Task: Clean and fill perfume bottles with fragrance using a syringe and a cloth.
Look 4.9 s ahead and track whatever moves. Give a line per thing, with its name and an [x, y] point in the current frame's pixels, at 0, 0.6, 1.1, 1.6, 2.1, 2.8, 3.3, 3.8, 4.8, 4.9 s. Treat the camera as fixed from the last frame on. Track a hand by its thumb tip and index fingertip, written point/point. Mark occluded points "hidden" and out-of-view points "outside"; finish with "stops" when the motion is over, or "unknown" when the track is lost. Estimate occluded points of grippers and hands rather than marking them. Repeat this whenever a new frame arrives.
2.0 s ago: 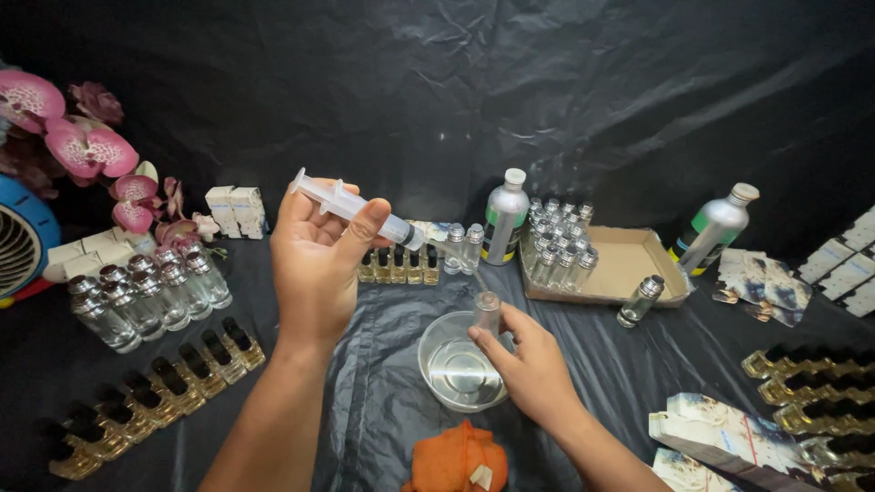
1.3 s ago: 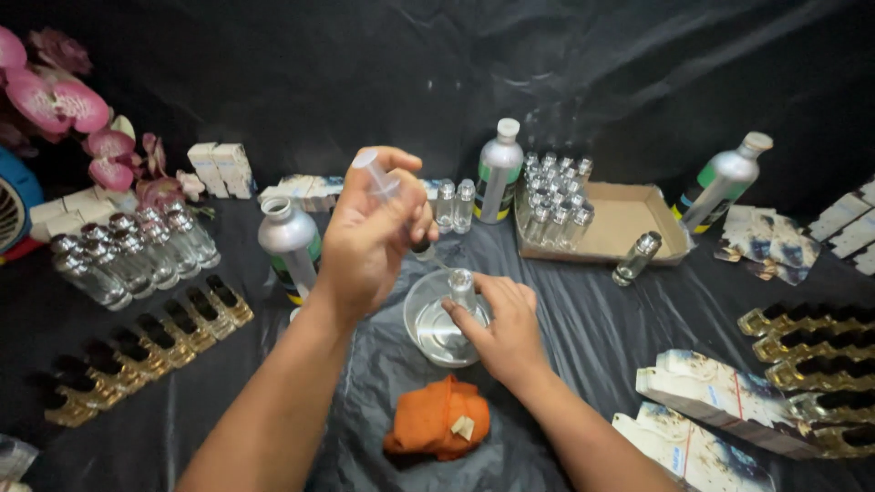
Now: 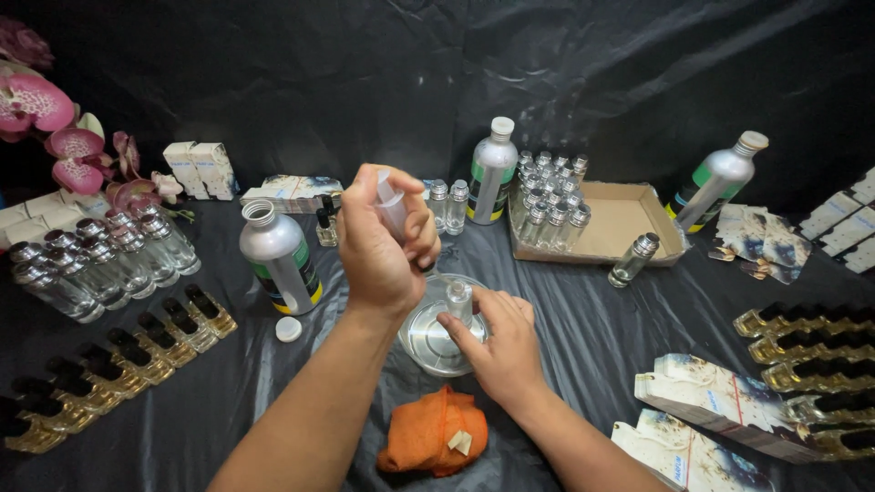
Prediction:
left hand: [359, 166]/[420, 178] [366, 162]/[428, 158] [354, 166]/[421, 149] [345, 165]/[406, 141] [348, 166]/[409, 145] [357, 163]/[418, 155] [366, 171]/[429, 152] [367, 171]/[428, 152] [366, 168]/[426, 161] [360, 166]/[422, 158]
right hand: [444, 321]/[462, 296] [444, 321]/[462, 302] [455, 318]/[477, 289] [454, 317]/[469, 284] [454, 318]/[470, 282] [456, 317]/[471, 278] [445, 324]/[459, 289] [442, 327]/[460, 292] [452, 322]/[476, 290] [458, 322]/[475, 281]

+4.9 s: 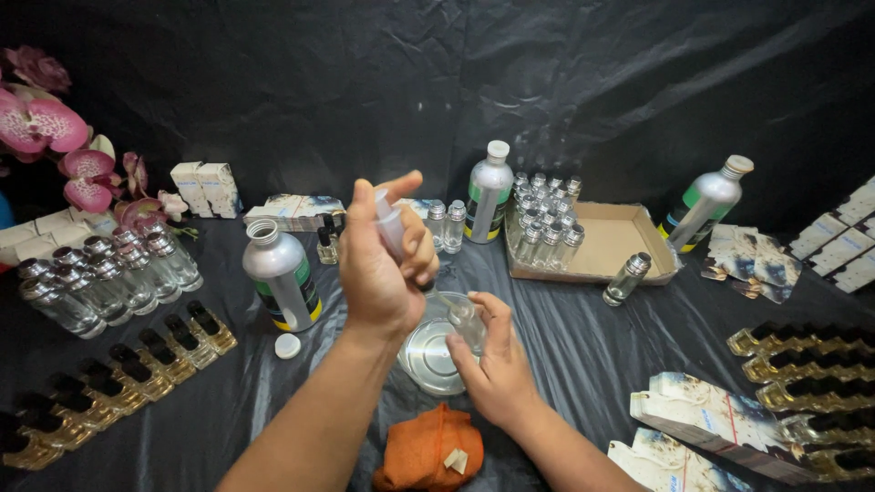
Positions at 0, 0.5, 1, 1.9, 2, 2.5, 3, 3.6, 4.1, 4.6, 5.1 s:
clear plastic syringe: [391, 232] [398, 230] [397, 232] [398, 237] [398, 235] [398, 232] [390, 238] [435, 241] [354, 215] [401, 237] [397, 233]
small uncapped glass perfume bottle: [465, 323] [466, 326] [459, 322] [459, 323] [459, 323] [458, 324] [459, 323] [473, 317] [481, 312] [488, 311] [488, 309]
left hand: [361, 190]/[420, 182] [360, 190]/[420, 166] [364, 191]/[421, 173] [373, 192]/[431, 189] [373, 194]/[429, 194] [366, 190]/[425, 182] [369, 200]/[403, 189] [460, 263]/[464, 180] [383, 234]/[359, 182] [424, 263]/[412, 231] [419, 255]/[410, 220]
right hand: [455, 339]/[471, 299] [449, 340]/[468, 308] [449, 341]/[459, 302] [444, 341]/[460, 307] [444, 341]/[460, 306] [444, 342]/[460, 307] [445, 342]/[460, 306] [459, 333]/[476, 300] [467, 325]/[483, 296] [473, 323]/[491, 295] [472, 322]/[495, 291]

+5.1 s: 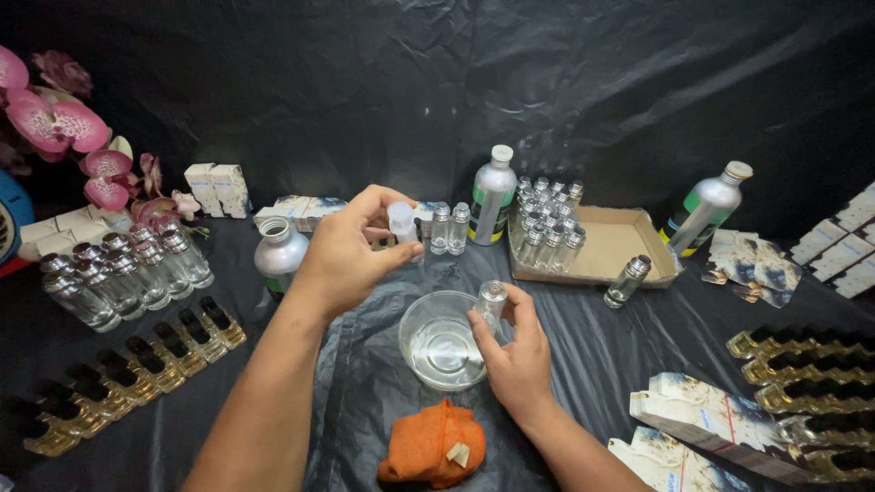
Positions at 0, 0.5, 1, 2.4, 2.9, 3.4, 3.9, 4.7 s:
clear plastic syringe: [405, 228] [408, 226] [374, 292] hidden hidden [363, 324] stops
small uncapped glass perfume bottle: [491, 305] [489, 305] [491, 306] [476, 313] [480, 311] [476, 313] [477, 311] [473, 318]
left hand: [425, 250]/[417, 216] [422, 240]/[406, 187] [387, 296]/[372, 258] [399, 307]/[401, 298] [413, 315]/[411, 306] [422, 322]/[420, 301] [423, 326]/[427, 319] [425, 328]/[429, 323]
right hand: [475, 317]/[498, 287] [476, 320]/[496, 281] [490, 310]/[501, 266] [470, 320]/[486, 275] [474, 315]/[486, 272] [469, 318]/[483, 275] [472, 317]/[485, 273] [469, 318]/[478, 278]

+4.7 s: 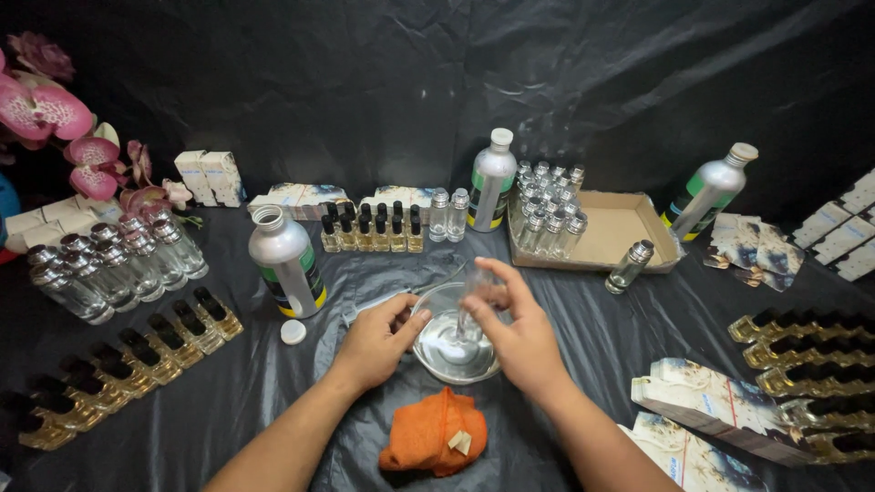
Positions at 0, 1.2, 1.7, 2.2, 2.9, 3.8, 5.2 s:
small uncapped glass perfume bottle: [473, 303] [485, 295] [474, 303] [475, 299] [473, 305] [473, 306] [503, 298]
right hand: [469, 304]/[477, 263] [484, 293]/[493, 254] [471, 301]/[478, 265] [467, 306]/[471, 268] [466, 310]/[468, 272] [466, 311]/[466, 273] [472, 323]/[489, 281]

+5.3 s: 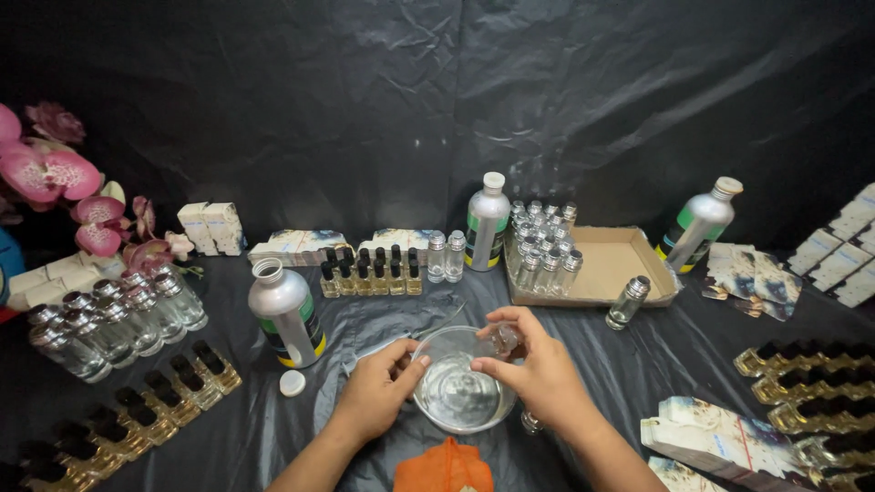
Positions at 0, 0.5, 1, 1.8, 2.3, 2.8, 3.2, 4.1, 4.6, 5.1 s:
small uncapped glass perfume bottle: [503, 340] [487, 344] [492, 337] [491, 339] [496, 335] [487, 339] [446, 376] [414, 372] [388, 343] [441, 386]
orange cloth: [443, 469] [443, 469] [443, 469] [443, 469] [443, 469] [443, 469] [443, 469] outside [455, 457] [489, 398]
left hand: [424, 361]/[429, 361] [425, 361]/[428, 359] [423, 361]/[427, 356] [423, 362]/[428, 355] [423, 363]/[429, 357] [421, 359]/[422, 346] [462, 394]/[449, 346] [439, 368]/[425, 351] [382, 342]/[377, 335] [441, 390]/[435, 374]
right hand: [472, 366]/[486, 322] [467, 372]/[484, 317] [473, 365]/[485, 315] [466, 358]/[484, 313] [472, 353]/[498, 312] [463, 359]/[485, 308] [450, 386]/[455, 339] outside/[456, 468] [454, 458]/[442, 419] [517, 365]/[469, 347]

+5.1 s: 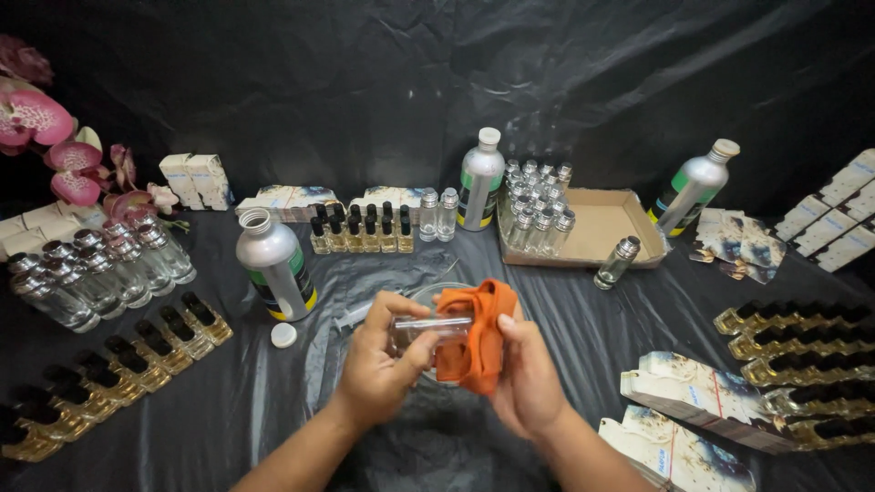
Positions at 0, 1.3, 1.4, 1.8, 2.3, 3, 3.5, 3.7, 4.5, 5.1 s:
small uncapped glass perfume bottle: [429, 331] [432, 323] [432, 325] [436, 329] [438, 334] [417, 316] [402, 319] [417, 330] [424, 324] [427, 321]
orange cloth: [476, 335] [469, 323] [470, 326] [475, 329] [476, 334] [469, 317] [448, 333] [451, 337] [458, 336] [471, 335]
left hand: [430, 334]/[424, 319] [417, 308]/[431, 316] [431, 318]/[429, 323] [441, 333]/[441, 323] [446, 328]/[442, 328] [421, 314]/[422, 306] [417, 310]/[421, 318] [415, 302]/[416, 326] [423, 311]/[433, 317] [421, 314]/[441, 301]
right hand: [505, 312]/[458, 295] [476, 287]/[455, 309] [478, 294]/[464, 317] [487, 294]/[466, 314] [496, 307]/[464, 316] [492, 329]/[476, 276] [441, 335]/[455, 284] [422, 346]/[447, 296] [442, 324]/[454, 308] [454, 322]/[463, 308]

